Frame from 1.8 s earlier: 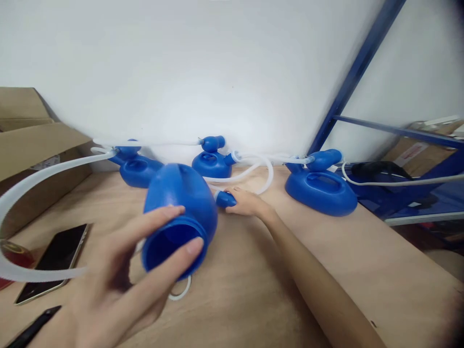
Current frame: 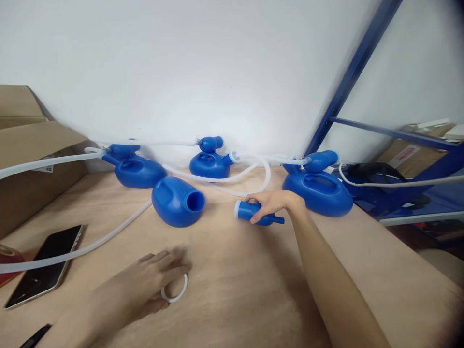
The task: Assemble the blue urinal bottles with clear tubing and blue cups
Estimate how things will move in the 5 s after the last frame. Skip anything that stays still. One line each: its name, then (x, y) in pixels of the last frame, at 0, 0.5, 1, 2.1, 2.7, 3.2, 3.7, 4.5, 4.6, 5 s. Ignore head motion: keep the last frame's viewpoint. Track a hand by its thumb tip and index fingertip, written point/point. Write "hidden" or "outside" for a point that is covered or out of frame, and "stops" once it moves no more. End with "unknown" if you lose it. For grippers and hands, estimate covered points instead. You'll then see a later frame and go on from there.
blue urinal bottle: (176, 202) (176, 202) (181, 202) (179, 219) stops
white plastic ring: (175, 286) (204, 238) (222, 186) (216, 192) (213, 192) stops
left hand: (160, 295)/(189, 269) (198, 249)/(205, 222) (191, 216)/(197, 183) (196, 211)/(196, 192) (191, 212)/(195, 191) (191, 211)/(197, 192) (192, 212)/(200, 191) (191, 212)/(196, 192) stops
right hand: (252, 223)/(244, 203) (225, 230)/(209, 192) (220, 191)/(204, 177) (209, 201)/(205, 182) (202, 202)/(204, 183) (203, 199)/(203, 178) (204, 198)/(202, 176) (204, 198)/(205, 173) stops

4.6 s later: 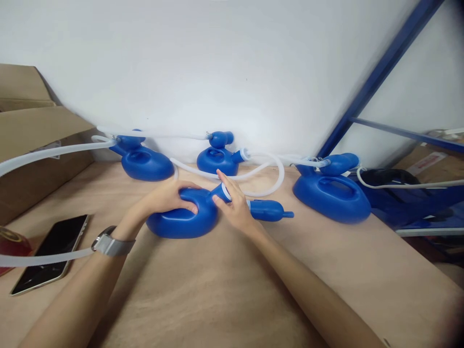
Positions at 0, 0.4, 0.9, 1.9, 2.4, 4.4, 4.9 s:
blue urinal bottle: (185, 217) (184, 218) (184, 217) (185, 217) (187, 218) (203, 201) (200, 202)
white plastic ring: (226, 191) (226, 192) (226, 192) (226, 191) (227, 189) (233, 183) (233, 183)
left hand: (200, 209)/(204, 189) (199, 209)/(201, 188) (200, 209)/(206, 188) (199, 209)/(202, 188) (204, 207)/(204, 188) (212, 203)/(206, 187) (210, 203)/(207, 185)

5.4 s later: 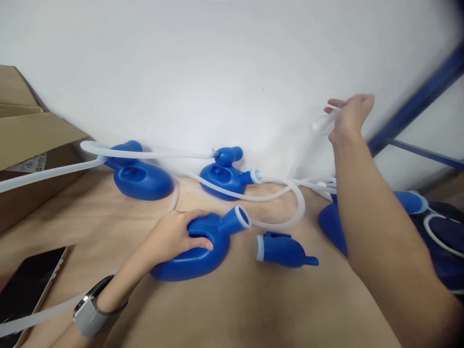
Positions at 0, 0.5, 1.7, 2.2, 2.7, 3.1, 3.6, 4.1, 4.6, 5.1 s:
blue urinal bottle: (197, 247) (186, 261) (156, 309) (164, 288) (165, 286) (164, 285) (167, 288) (168, 290) (173, 287) (177, 294)
clear tube with strap cap: (328, 119) (293, 258) (262, 259) (250, 263) (230, 254) (229, 250) (231, 250) (234, 248) (240, 252) (250, 252)
left hand: (214, 243)/(210, 214) (208, 251)/(208, 221) (233, 259)/(238, 250) (201, 282)/(208, 242) (212, 278)/(203, 251) (214, 277)/(203, 249) (216, 272)/(210, 254) (218, 270)/(209, 257) (223, 276)/(215, 241) (232, 286)/(236, 240)
right hand: (363, 93)/(356, 87) (334, 201)/(317, 215) (253, 298)/(235, 233) (238, 292)/(229, 231) (216, 280)/(219, 228) (205, 278)/(226, 233) (209, 262)/(231, 237) (214, 265)/(232, 237) (225, 278)/(228, 233) (242, 272)/(233, 238)

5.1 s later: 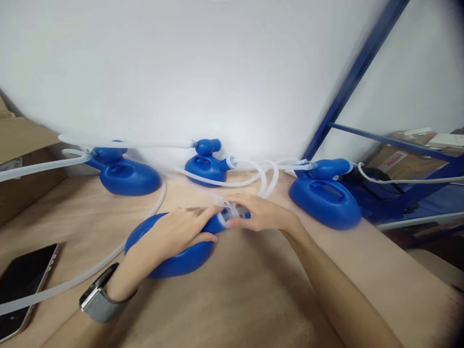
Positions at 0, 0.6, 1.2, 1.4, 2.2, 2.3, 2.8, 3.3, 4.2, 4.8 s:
clear tube with strap cap: (230, 211) (224, 210) (223, 211) (222, 211) (222, 211) (222, 211) (229, 215) (229, 214) (229, 215) (225, 219)
left hand: (218, 237)/(220, 208) (217, 235)/(207, 212) (208, 215)/(211, 203) (207, 206)/(211, 207) (197, 203)/(192, 218) (198, 204)/(190, 219) (197, 206)/(187, 220) (196, 205)/(185, 217) (197, 234)/(193, 199) (194, 245)/(181, 230)
right hand: (224, 224)/(217, 205) (213, 227)/(207, 196) (204, 240)/(214, 198) (206, 233)/(218, 203) (206, 232)/(220, 208) (207, 235)/(217, 204) (228, 229)/(210, 204) (222, 229)/(213, 203) (215, 232)/(215, 207) (220, 241)/(206, 209)

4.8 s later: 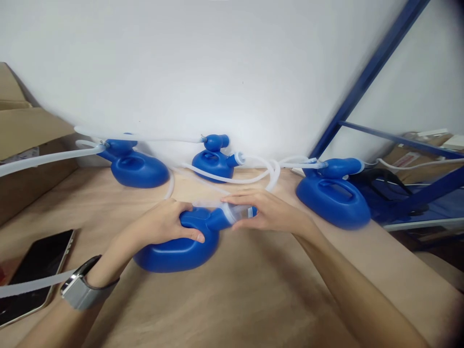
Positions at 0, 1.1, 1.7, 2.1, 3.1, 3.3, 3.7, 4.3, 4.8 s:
blue urinal bottle: (179, 245) (177, 246) (178, 245) (179, 247) (188, 253) (190, 252) (189, 255) (193, 252) (194, 252)
clear tube with strap cap: (236, 212) (237, 215) (239, 212) (241, 208) (259, 196) (259, 196) (259, 194) (259, 194) (263, 192)
left hand: (205, 235)/(192, 221) (205, 234)/(200, 221) (207, 233)/(191, 223) (210, 235)/(203, 216) (218, 229)/(211, 212) (218, 230)/(213, 211) (217, 230)/(213, 211) (218, 229)/(218, 193) (217, 229)/(224, 207)
right hand: (231, 233)/(218, 201) (239, 232)/(219, 205) (232, 230)/(224, 204) (227, 213)/(223, 200) (227, 222)/(239, 201) (229, 222)/(239, 202) (226, 222)/(238, 203) (228, 219)/(239, 200) (226, 204)/(231, 188)

